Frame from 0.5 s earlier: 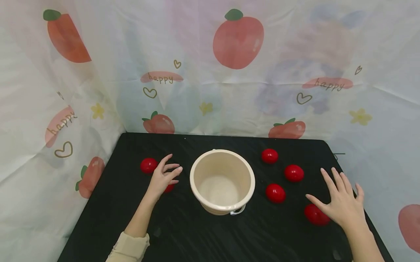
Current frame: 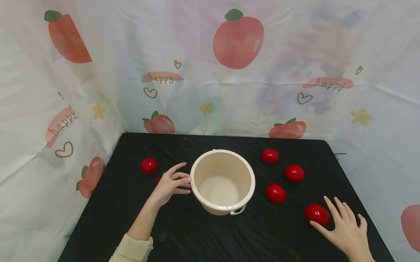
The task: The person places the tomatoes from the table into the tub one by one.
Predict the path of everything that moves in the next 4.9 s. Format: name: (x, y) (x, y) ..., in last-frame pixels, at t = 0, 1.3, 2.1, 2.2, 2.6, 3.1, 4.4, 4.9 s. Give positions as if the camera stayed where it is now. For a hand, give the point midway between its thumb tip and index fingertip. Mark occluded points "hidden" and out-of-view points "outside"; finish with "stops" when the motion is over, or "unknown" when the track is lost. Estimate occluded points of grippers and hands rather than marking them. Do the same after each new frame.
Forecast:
red tomato: (318, 215) (317, 215) (288, 173) (278, 168) (243, 163) (216, 173) (210, 185) (210, 185)
left hand: (196, 170) (202, 174) stops
right hand: (324, 207) (322, 215) (295, 174) (286, 169) (251, 163) (224, 171) (219, 184) (218, 183)

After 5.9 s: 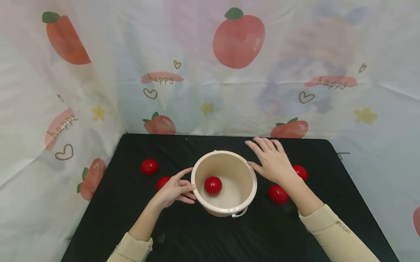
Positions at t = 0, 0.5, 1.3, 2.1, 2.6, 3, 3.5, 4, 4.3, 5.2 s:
red tomato: (278, 194) (278, 194) (277, 194) (273, 174) (233, 169) (214, 183) (211, 195) (211, 198) (211, 199) (214, 200)
right hand: (255, 154) (284, 184) (284, 194) (281, 175) (242, 169) (222, 181) (219, 194) (217, 197) (216, 197) (286, 147)

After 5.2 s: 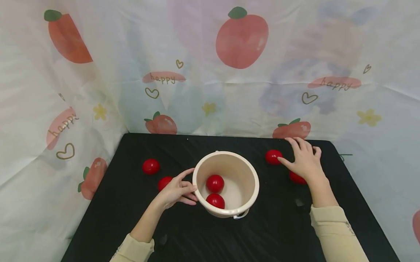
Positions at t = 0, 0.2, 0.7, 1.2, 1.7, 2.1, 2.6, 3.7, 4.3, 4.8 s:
red tomato: (297, 177) (297, 177) (297, 177) (298, 175) (295, 168) (279, 149) (239, 164) (227, 189) (229, 192) (231, 196)
right hand: (288, 148) (300, 158) (304, 174) (304, 175) (302, 168) (287, 151) (247, 165) (236, 188) (238, 190) (234, 187)

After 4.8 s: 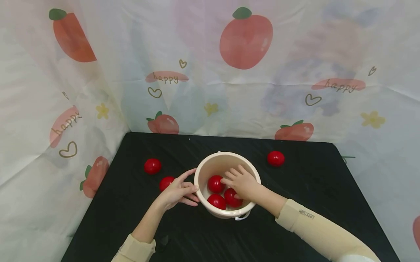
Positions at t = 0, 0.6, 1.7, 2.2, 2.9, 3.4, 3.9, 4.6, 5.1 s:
red tomato: (276, 159) (276, 159) (276, 159) (274, 159) (272, 160) (263, 149) (230, 167) (210, 185) (210, 188)
right hand: (236, 188) (269, 142) (284, 161) (283, 161) (281, 160) (272, 149) (240, 167) (218, 184) (218, 186)

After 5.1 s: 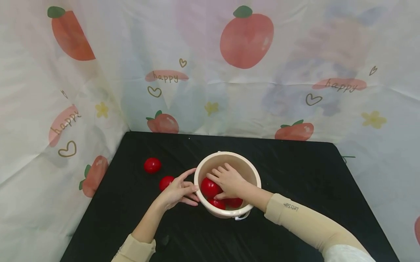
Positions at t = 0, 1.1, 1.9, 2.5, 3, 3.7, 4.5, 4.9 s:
red tomato: (166, 182) (166, 182) (166, 182) (166, 182) (166, 182) (170, 184) (179, 170) (194, 157)
right hand: (218, 186) (270, 165) (264, 176) stops

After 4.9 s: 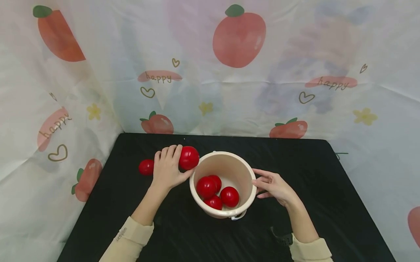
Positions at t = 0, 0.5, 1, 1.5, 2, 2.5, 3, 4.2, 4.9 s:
red tomato: (188, 158) (221, 168) (231, 176) (229, 181) stops
red tomato: (146, 167) (146, 167) (146, 167) (146, 167) (146, 167) (146, 167) (146, 167) (152, 164) (205, 157)
left hand: (195, 158) (227, 167) (236, 175) (234, 179) (235, 177) (204, 154) (160, 156) (161, 163) (212, 157)

